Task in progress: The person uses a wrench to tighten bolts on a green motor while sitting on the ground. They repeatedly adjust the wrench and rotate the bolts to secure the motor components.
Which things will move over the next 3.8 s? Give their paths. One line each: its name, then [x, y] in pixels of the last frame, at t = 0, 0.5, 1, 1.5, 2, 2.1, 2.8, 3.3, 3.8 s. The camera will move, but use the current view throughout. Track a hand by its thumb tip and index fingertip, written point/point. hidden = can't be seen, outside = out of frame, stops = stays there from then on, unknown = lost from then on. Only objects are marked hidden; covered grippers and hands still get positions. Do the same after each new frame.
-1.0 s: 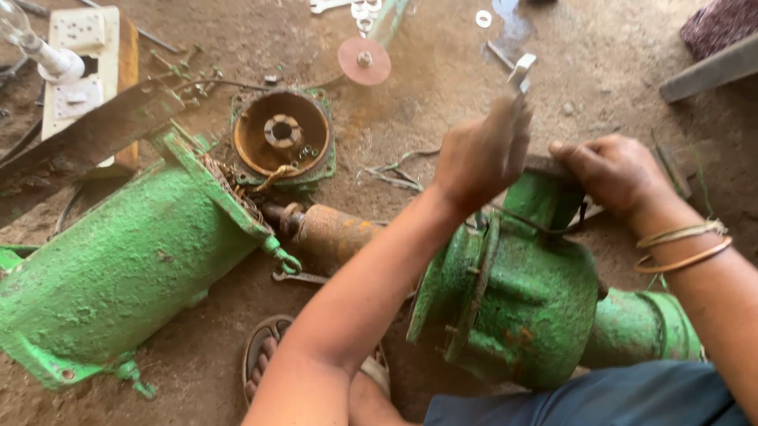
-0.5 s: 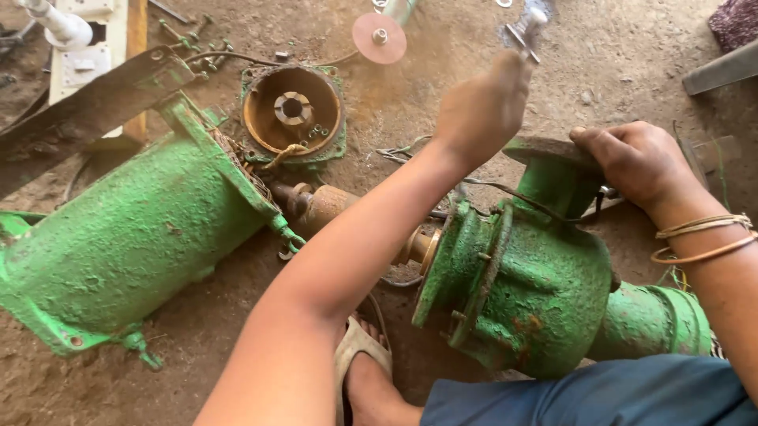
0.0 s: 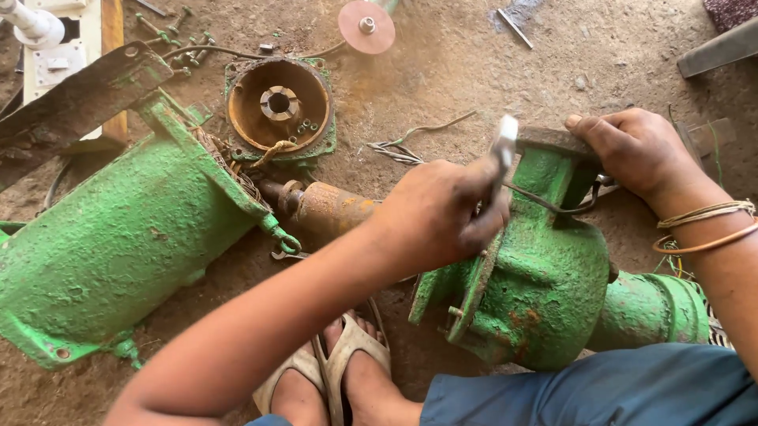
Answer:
silver ring wrench: [497, 183] [443, 256] [456, 273] [447, 266] [466, 263] [474, 259] [512, 123] [464, 148] [431, 170]
left hand: [503, 203]/[488, 200] [467, 257]/[467, 238] [466, 282]/[476, 259] [464, 271]/[475, 246] [482, 254]/[494, 231] [490, 248]/[499, 225] [545, 125]/[506, 145] [474, 125]/[460, 132] [452, 147]/[441, 147]

